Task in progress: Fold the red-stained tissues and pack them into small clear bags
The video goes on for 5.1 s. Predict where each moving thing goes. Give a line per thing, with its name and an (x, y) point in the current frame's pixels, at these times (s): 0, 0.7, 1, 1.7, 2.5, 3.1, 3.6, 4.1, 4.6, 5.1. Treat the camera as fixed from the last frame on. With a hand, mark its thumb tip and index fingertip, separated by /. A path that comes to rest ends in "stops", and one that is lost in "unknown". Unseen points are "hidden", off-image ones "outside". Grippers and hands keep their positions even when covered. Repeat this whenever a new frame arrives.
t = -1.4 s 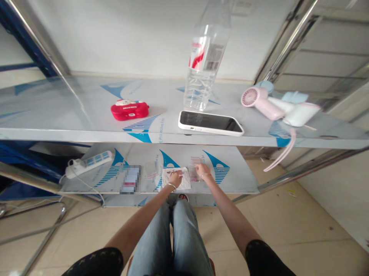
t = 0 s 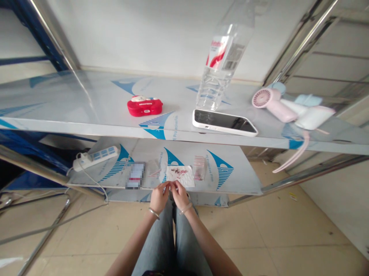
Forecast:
small clear plastic bag: (170, 185) (171, 193) (172, 197) (174, 202) (171, 178) stops
left hand: (168, 184)/(171, 182) (167, 193)/(169, 196) (168, 195)/(169, 198) (170, 211)/(174, 194) (174, 180)/(170, 170) (172, 179)/(167, 169) (174, 180)/(170, 170) stops
right hand: (172, 183)/(172, 189) (174, 197)/(172, 203) (177, 199)/(176, 200) (174, 208)/(172, 199) (179, 178)/(179, 175) (178, 178)/(175, 177) unknown

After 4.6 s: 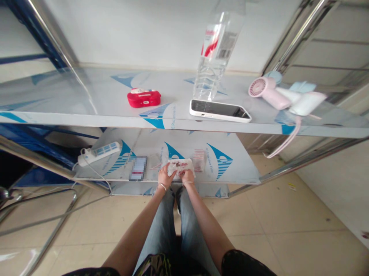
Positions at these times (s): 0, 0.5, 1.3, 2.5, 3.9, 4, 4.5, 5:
right hand: (180, 174)/(181, 174) (179, 167)/(179, 166) (181, 170)/(182, 169) (182, 168)/(182, 168) (183, 165)/(182, 165) (181, 166)/(181, 166) (179, 167)/(178, 166) (177, 166)/(176, 166)

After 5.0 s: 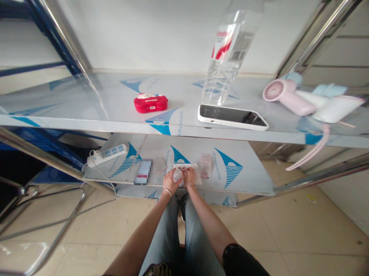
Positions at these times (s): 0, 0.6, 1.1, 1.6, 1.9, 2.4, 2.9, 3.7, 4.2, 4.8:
small clear plastic bag: (177, 176) (177, 175) (177, 180) (180, 187) (183, 187) (186, 187) (188, 188) (190, 191) stops
left hand: (181, 178)/(176, 169) (180, 177)/(176, 169) (181, 182)/(178, 174) (184, 187)/(180, 182) (179, 180)/(179, 180) (181, 179)/(181, 180) (186, 181)/(186, 181) (190, 185)/(190, 187) (192, 185)/(192, 189) (192, 185)/(194, 184)
right hand: (182, 171)/(181, 171) (183, 171)/(182, 170) (181, 178)/(179, 180) (183, 184)/(182, 184) (190, 180)/(187, 173) (195, 178)/(194, 178) (195, 181)/(192, 181) (191, 186)/(190, 189) (192, 184)/(195, 192) (192, 185)/(195, 190)

